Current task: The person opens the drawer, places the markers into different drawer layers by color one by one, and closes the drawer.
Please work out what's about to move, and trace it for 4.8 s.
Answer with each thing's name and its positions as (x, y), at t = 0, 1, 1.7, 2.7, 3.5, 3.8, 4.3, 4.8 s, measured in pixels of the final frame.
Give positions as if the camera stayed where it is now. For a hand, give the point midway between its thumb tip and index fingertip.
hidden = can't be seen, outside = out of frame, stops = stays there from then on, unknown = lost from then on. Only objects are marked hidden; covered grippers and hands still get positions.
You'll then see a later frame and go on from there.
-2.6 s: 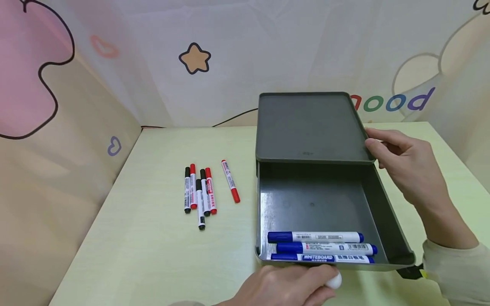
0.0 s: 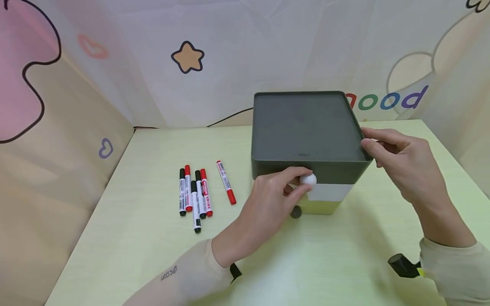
white drawer with yellow knob: (315, 192) (315, 192) (315, 192) (306, 193) (307, 206) (309, 214) (309, 222) (310, 225)
left hand: (310, 181) (308, 181) (295, 196) (302, 198) (306, 228) (310, 246) (309, 264) (312, 274)

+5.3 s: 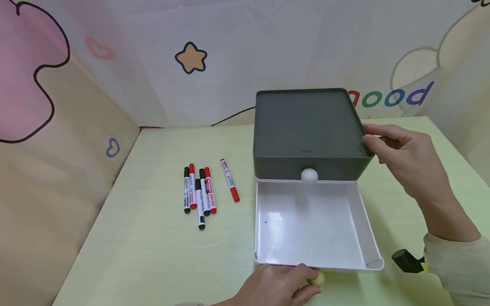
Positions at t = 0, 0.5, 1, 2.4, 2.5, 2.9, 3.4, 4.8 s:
red whiteboard marker: (193, 186) (193, 186) (193, 186) (193, 186) (193, 186) (193, 186) (193, 186) (186, 176)
left hand: (317, 278) (309, 275) (278, 240) (207, 183) (205, 184) (203, 185) (200, 182) (193, 171)

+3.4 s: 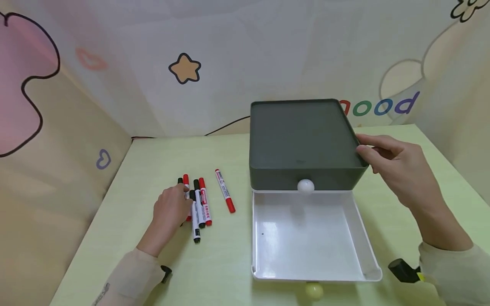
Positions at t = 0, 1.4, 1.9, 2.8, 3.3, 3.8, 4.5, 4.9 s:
red whiteboard marker: (188, 196) (180, 187) (176, 182) (270, 206) (307, 240) (307, 252) (312, 262) (313, 274)
left hand: (195, 192) (187, 180) (185, 175) (272, 205) (308, 233) (304, 247) (307, 247) (296, 228)

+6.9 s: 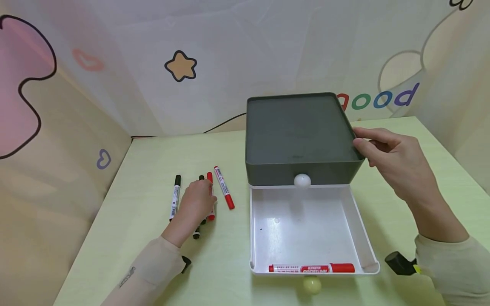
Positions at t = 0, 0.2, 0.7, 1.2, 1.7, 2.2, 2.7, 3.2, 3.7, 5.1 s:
red whiteboard marker: (211, 196) (213, 195) (214, 195) (212, 193) (202, 186) (193, 183) (190, 183) (221, 190) (269, 206) (302, 242)
left hand: (220, 194) (221, 194) (223, 193) (219, 192) (209, 180) (199, 179) (198, 179) (226, 191) (269, 206) (297, 236)

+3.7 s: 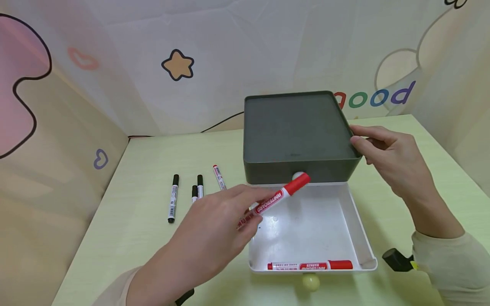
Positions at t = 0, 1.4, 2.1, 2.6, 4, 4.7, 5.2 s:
red whiteboard marker: (268, 204) (300, 240) (305, 257) stops
left hand: (267, 204) (295, 234) (294, 228) (241, 196) (224, 175) (228, 180) (225, 181)

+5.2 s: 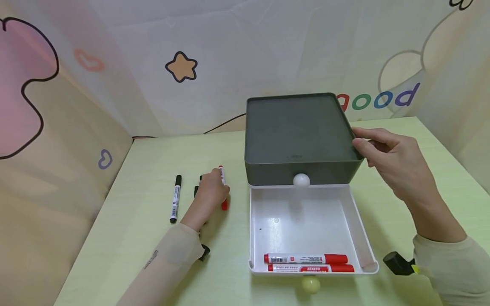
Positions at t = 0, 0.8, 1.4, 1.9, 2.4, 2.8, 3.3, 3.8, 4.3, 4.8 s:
red whiteboard marker: (224, 188) (202, 186) (195, 184) (216, 190) (268, 211) (298, 220) (308, 228) (307, 237) (304, 241) (306, 245)
left hand: (227, 182) (207, 178) (201, 176) (225, 186) (273, 209) (296, 214) (309, 223) (309, 231) stops

